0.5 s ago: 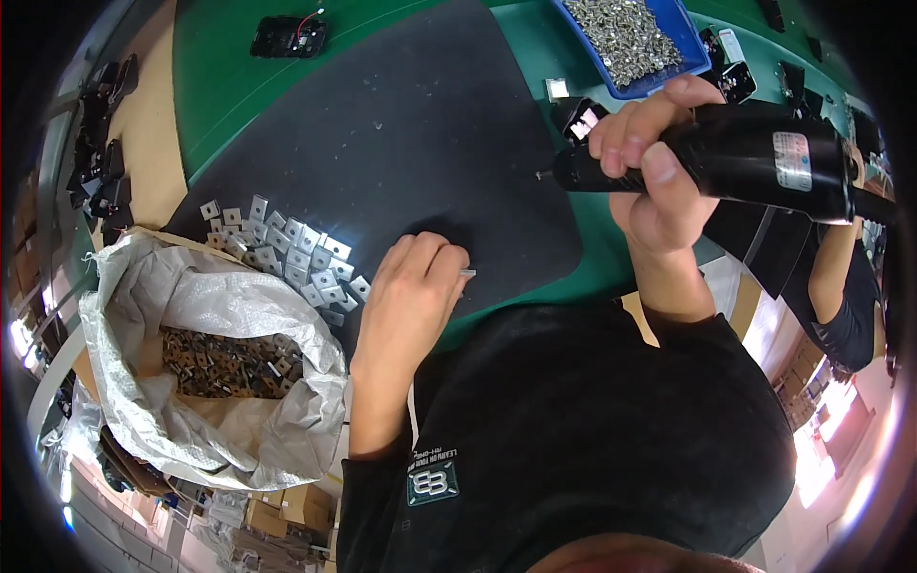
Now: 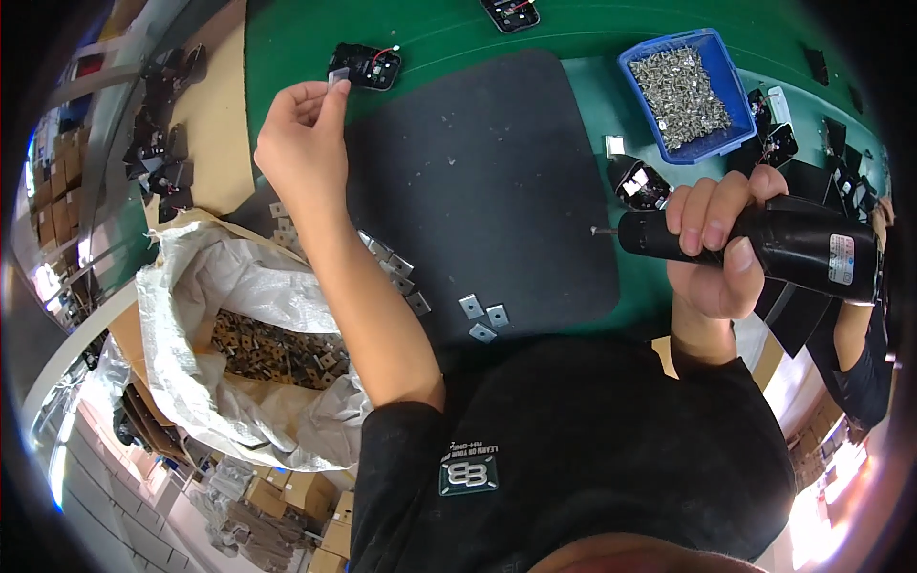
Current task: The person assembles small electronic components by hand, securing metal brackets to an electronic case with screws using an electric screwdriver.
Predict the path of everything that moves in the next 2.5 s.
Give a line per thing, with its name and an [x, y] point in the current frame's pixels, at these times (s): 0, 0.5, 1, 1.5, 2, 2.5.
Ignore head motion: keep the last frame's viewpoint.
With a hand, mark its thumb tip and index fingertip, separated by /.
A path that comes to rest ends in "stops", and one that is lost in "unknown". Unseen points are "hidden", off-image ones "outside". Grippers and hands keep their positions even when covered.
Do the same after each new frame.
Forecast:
black electric screwdriver: [759, 241] [756, 248] [773, 256] [753, 302] [734, 308] [730, 301]
black electronic case with wires: [364, 66] [352, 70] [521, 215] [516, 203] stops
small square metal bracket: [338, 77] [346, 62] [524, 207] stops
small silver screw: [596, 231] [598, 235] [601, 226] [573, 256] [563, 266] [551, 260]
left hand: [344, 83]/[330, 90] [346, 65]/[320, 64] [520, 208]/[514, 178] [565, 254]/[558, 232] [553, 252]/[551, 242] [557, 254]/[546, 241]
right hand: [742, 263]/[756, 162] [728, 270]/[743, 171] [814, 288]/[834, 175] [801, 385]/[846, 283] [787, 392]/[832, 288] [787, 391]/[832, 291]

